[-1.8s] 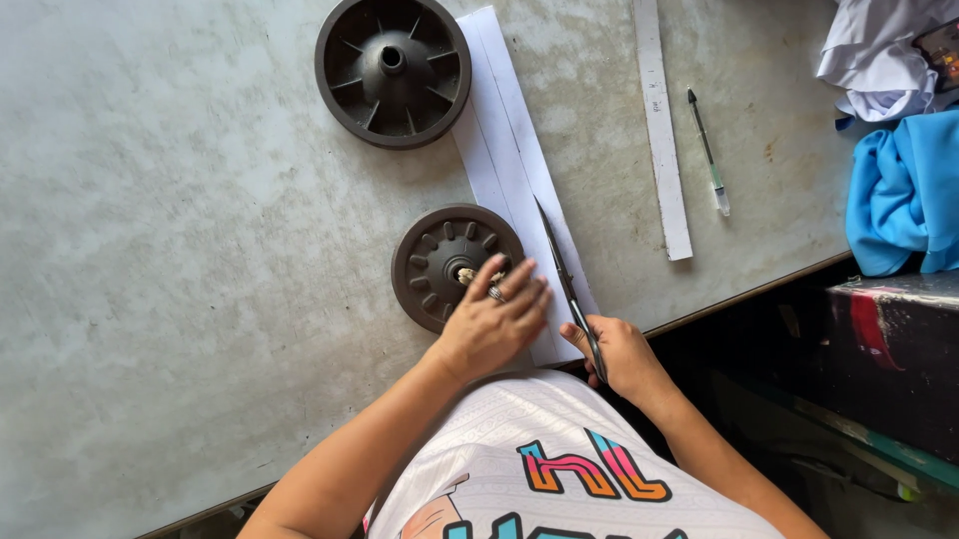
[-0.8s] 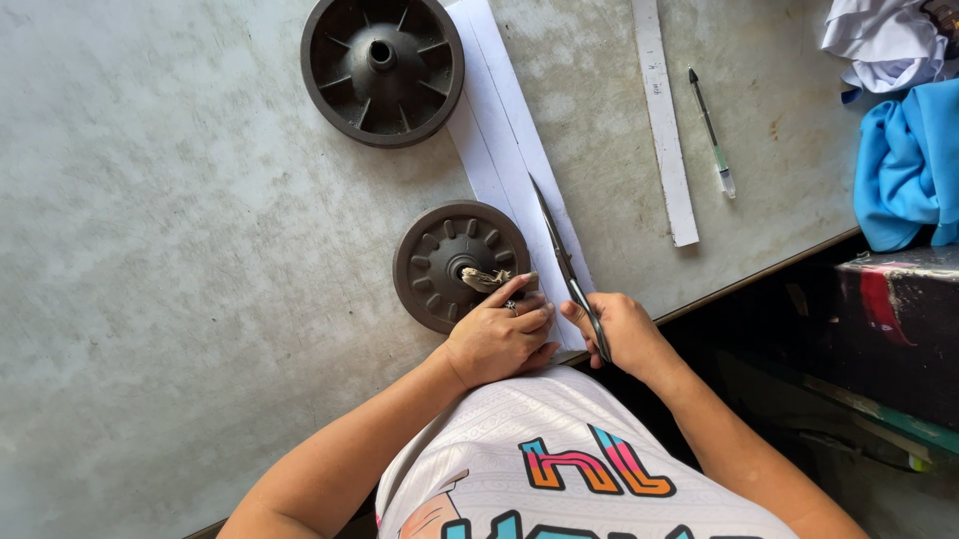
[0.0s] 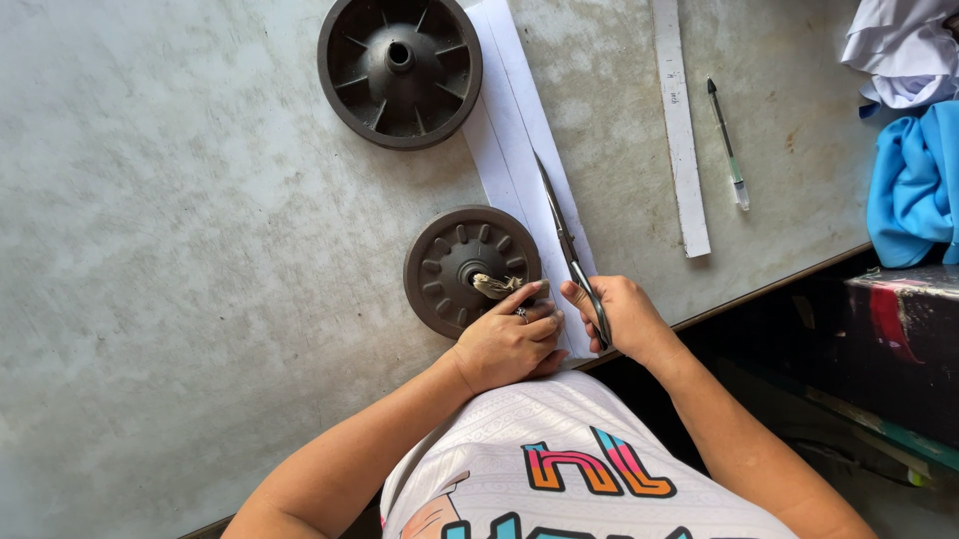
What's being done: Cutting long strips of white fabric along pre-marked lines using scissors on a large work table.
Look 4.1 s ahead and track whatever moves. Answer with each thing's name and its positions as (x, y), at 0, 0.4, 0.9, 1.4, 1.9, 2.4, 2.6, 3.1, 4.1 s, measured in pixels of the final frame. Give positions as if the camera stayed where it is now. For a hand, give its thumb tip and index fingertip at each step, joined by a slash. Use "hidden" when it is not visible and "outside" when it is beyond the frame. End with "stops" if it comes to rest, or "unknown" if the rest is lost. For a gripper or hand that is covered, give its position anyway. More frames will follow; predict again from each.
black tailor's scissors: (566, 246) (562, 228) (556, 207) (549, 187) (540, 166) (533, 144) (531, 137) (524, 115) (560, 83)
right hand: (559, 280)/(585, 323) (553, 261)/(579, 305) (547, 242)/(575, 287) (537, 218)/(568, 265) (529, 197)/(562, 246) (520, 175)/(553, 225) (519, 167)/(552, 220) (509, 141)/(542, 194) (548, 128)/(570, 176)

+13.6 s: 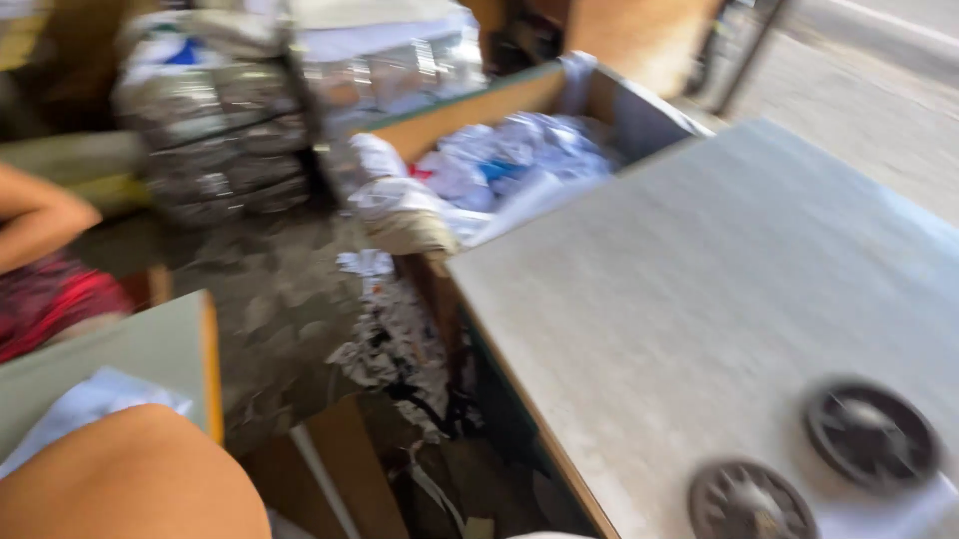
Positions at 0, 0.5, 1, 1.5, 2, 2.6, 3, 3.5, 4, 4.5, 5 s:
black spoked wheel weight: (871, 434) (871, 434) (871, 434) (871, 434) (882, 432) outside outside outside stops
dark round weight with cloth loop: (749, 509) (749, 509) (749, 509) (749, 509) (749, 509) (749, 509) (749, 509) (749, 509) (752, 522) outside outside
wide marked white fabric strip: (892, 517) (892, 517) (892, 517) (892, 517) outside outside outside outside outside outside outside

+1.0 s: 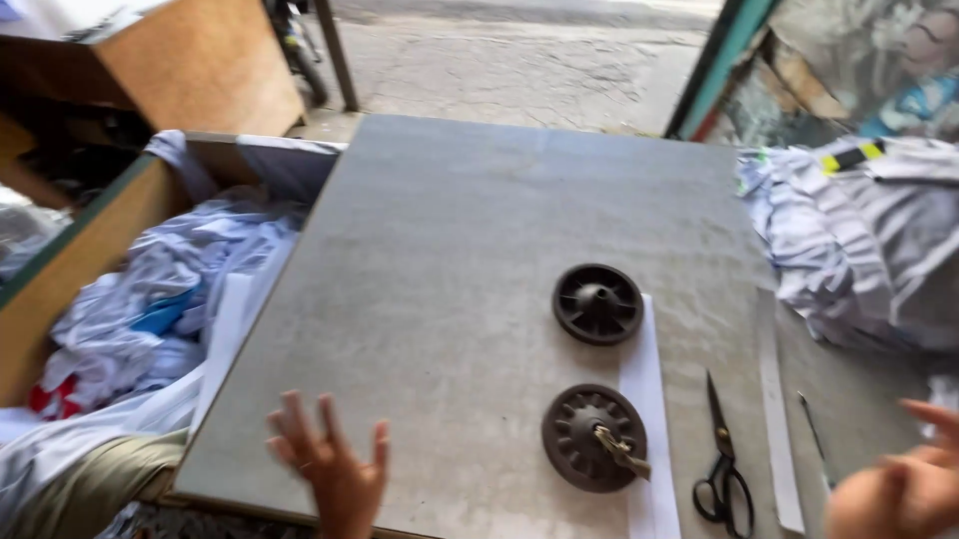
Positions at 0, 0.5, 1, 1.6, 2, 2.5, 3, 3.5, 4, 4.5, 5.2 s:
black spoked wheel weight: (598, 304) (598, 304) (597, 293) (661, 266) (687, 301) (693, 286) stops
dark round weight with cloth loop: (595, 437) (595, 437) (595, 437) (595, 437) (595, 437) (595, 437) (592, 426) (644, 458) (725, 458) (733, 455) (720, 460)
wide marked white fabric strip: (649, 419) (649, 419) (713, 320) (689, 282) (695, 276) (687, 303) (681, 361) (688, 355) (698, 357) (704, 349) (714, 361)
left hand: (382, 429)/(322, 402) (627, 392)/(623, 359) (645, 400)/(634, 352) (637, 374)/(634, 355) (640, 380)/(636, 322) (629, 379)/(634, 330) (630, 398)/(629, 384) (630, 409)/(631, 379) (634, 439)/(638, 378) (638, 447)/(654, 395) (638, 457)/(649, 408)

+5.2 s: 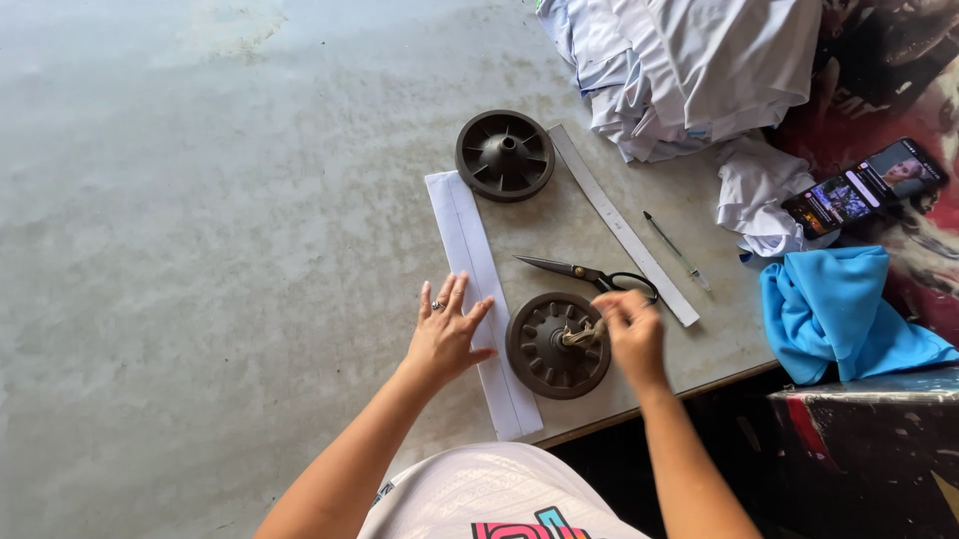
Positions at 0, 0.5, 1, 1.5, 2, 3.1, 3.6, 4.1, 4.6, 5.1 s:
black tailor's scissors: (589, 275) (606, 281) (607, 483) (549, 511) (542, 501) (542, 499) (540, 497) (538, 493) (538, 486) (537, 483)
left hand: (492, 358)/(491, 305) (503, 416)/(502, 389) (497, 416)/(499, 418) (500, 419)/(495, 412) (499, 424)/(496, 425) (511, 436)/(501, 427) (509, 431)/(494, 440) (512, 435)/(509, 423) (512, 430)/(501, 440) (513, 431)/(501, 441)
right hand: (600, 303)/(594, 311) (635, 332)/(641, 312) (629, 529)/outside outside outside outside outside outside (543, 529)/outside (542, 525)/outside

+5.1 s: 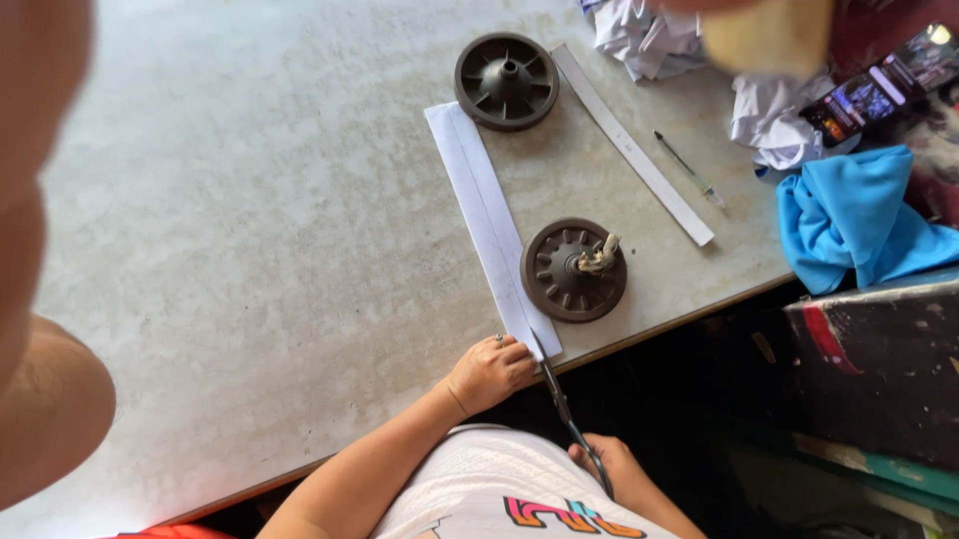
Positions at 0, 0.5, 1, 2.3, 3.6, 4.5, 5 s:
black tailor's scissors: (562, 404) (561, 405) (552, 390) (549, 376) (593, 409) (571, 226) (595, 212)
left hand: (534, 362)/(523, 373) (535, 364)/(526, 374) (536, 366)/(524, 373) (538, 366)/(524, 372) (536, 365)/(530, 363) (526, 333)/(514, 284) (527, 332)/(509, 284)
right hand: (567, 447)/(585, 471) (565, 444)/(588, 467) (559, 430)/(581, 456) (554, 410)/(571, 440) (615, 450)/(628, 471) (563, 275)/(594, 267) (576, 269)/(605, 263)

